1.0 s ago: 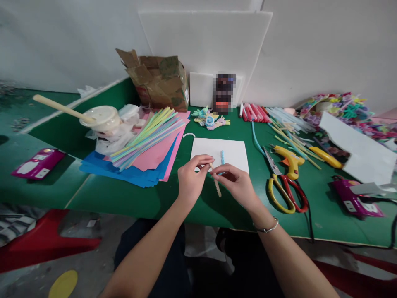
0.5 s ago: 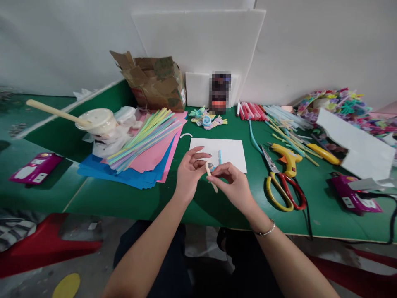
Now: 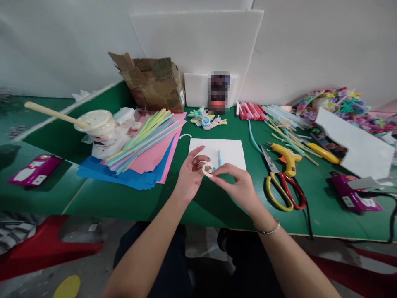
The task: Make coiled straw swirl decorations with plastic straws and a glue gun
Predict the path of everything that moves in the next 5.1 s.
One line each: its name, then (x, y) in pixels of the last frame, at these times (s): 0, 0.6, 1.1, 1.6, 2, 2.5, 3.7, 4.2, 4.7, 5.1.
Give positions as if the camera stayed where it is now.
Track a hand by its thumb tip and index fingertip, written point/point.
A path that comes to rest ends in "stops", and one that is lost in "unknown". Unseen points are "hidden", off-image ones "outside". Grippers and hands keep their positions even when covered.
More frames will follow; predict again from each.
cream plastic straw: (207, 171) (207, 171) (211, 175) (212, 178) (214, 163) (216, 171) (216, 175) (216, 172) stops
left hand: (212, 169)/(204, 149) (213, 171)/(203, 149) (217, 176)/(211, 151) (218, 179)/(216, 155) (210, 159)/(210, 153) (213, 165)/(214, 160) (213, 170)/(214, 170) (211, 168)/(215, 167) (210, 169)/(213, 170) (210, 169)/(213, 171)
right hand: (211, 179)/(211, 180) (209, 179)/(210, 180) (215, 179)/(213, 181) (215, 183)/(213, 183) (218, 173)/(216, 175) (224, 167)/(219, 159) (219, 169)/(216, 170) (221, 166)/(219, 167) (218, 167)/(217, 169) (218, 167)/(217, 169)

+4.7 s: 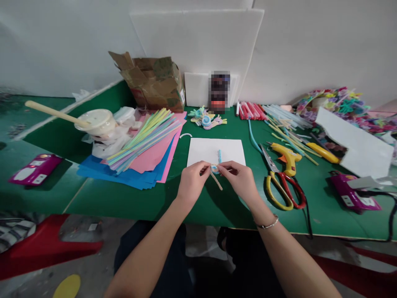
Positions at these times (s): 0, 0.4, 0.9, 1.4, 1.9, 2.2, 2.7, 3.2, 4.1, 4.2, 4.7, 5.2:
cream plastic straw: (213, 172) (214, 172) (215, 172) (216, 175) (216, 176) (216, 174) (214, 173) (213, 174) (212, 174) (212, 174) (206, 166) (210, 167)
left hand: (210, 169)/(213, 169) (210, 169)/(214, 170) (212, 169)/(215, 164) (214, 171)/(218, 169) (215, 172)/(214, 173) (215, 170)/(213, 170) (214, 171)/(213, 172) (213, 168)/(213, 169) (214, 168)/(214, 171) (211, 167)/(213, 170) (203, 160)/(204, 159) (210, 164)/(210, 164)

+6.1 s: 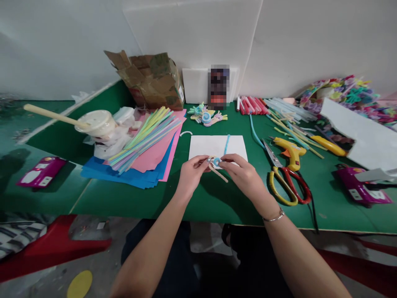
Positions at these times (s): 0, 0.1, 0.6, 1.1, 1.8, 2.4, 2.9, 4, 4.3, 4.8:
cream plastic straw: (213, 167) (212, 168) (211, 171) (214, 169) (216, 170) (212, 173) (211, 175) (217, 171) stops
left hand: (210, 159)/(212, 157) (210, 160)/(213, 158) (212, 164)/(213, 163) (213, 162)/(215, 158) (215, 164)/(217, 158) (213, 166)/(218, 164) (217, 166)/(221, 168) (218, 165)/(217, 162) stops
right hand: (226, 167)/(216, 167) (227, 169)/(215, 168) (222, 168)/(213, 163) (218, 163)/(218, 162) (219, 162)/(221, 162) (217, 167)/(218, 166) (216, 170)/(217, 170) (219, 163)/(219, 164) stops

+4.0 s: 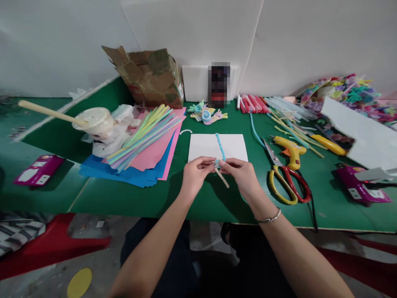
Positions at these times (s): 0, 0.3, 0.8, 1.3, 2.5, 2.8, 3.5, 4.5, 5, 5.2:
cream plastic straw: (217, 170) (218, 168) (217, 167) (218, 165) (216, 165) (216, 167) (216, 165) (217, 167) (210, 161) (209, 161)
left hand: (218, 164)/(217, 161) (220, 163)/(216, 159) (219, 162)/(216, 162) (221, 162)/(217, 161) (216, 159)/(216, 159) (216, 161)/(214, 161) (217, 161)/(214, 161) (219, 162)/(216, 161) (210, 159)/(208, 156) (210, 158)/(208, 156)
right hand: (219, 162)/(219, 163) (220, 160)/(220, 162) (220, 162)/(222, 162) (221, 161)/(221, 161) (218, 162)/(219, 164) (217, 162)/(219, 165) (217, 163)/(218, 164) (218, 164)/(220, 164) (211, 167)/(212, 164) (213, 165)/(215, 164)

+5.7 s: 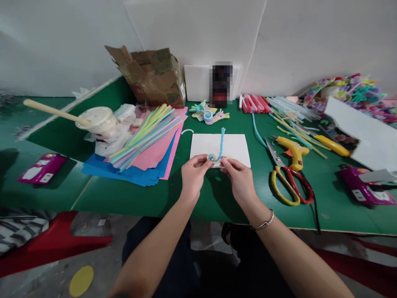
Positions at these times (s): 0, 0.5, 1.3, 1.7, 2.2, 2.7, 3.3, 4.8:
left hand: (213, 158)/(211, 156) (216, 160)/(213, 159) (215, 162)/(214, 160) (215, 163)/(214, 161) (214, 164)/(214, 162) (214, 165)/(214, 162) (215, 167)/(215, 165) (213, 162)/(211, 160)
right hand: (222, 160)/(221, 161) (223, 158)/(218, 161) (221, 158)/(218, 166) (222, 159)/(220, 169) (223, 162)/(224, 172) (222, 158)/(220, 160) (223, 163)/(220, 167) (220, 161)/(219, 156)

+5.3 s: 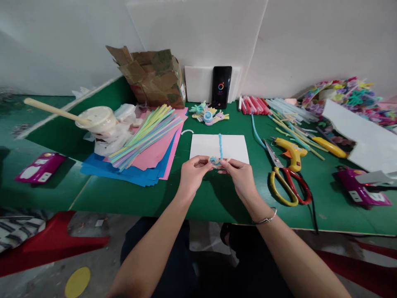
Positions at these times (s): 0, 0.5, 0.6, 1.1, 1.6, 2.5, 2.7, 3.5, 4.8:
cream plastic straw: (215, 164) (215, 167) (215, 167) (214, 168) (215, 169) (215, 177) (216, 180) (216, 179) (218, 162)
light blue coiled straw: (221, 156) (222, 158) (222, 159) (222, 161) (223, 161) (221, 165) (221, 172) (220, 174) (225, 157)
left hand: (214, 161)/(212, 159) (214, 166)/(214, 164) (214, 167)/(214, 166) (212, 169)/(213, 165) (213, 165)/(214, 165) (217, 166)/(224, 163) (215, 172)/(226, 174) (217, 171)/(222, 172) (218, 161)/(217, 160)
right hand: (219, 160)/(217, 163) (217, 162)/(219, 171) (216, 164)/(219, 171) (214, 168)/(218, 173) (215, 167)/(218, 170) (215, 173)/(220, 178) (215, 178)/(221, 182) (216, 179)/(223, 182) (219, 160)/(218, 166)

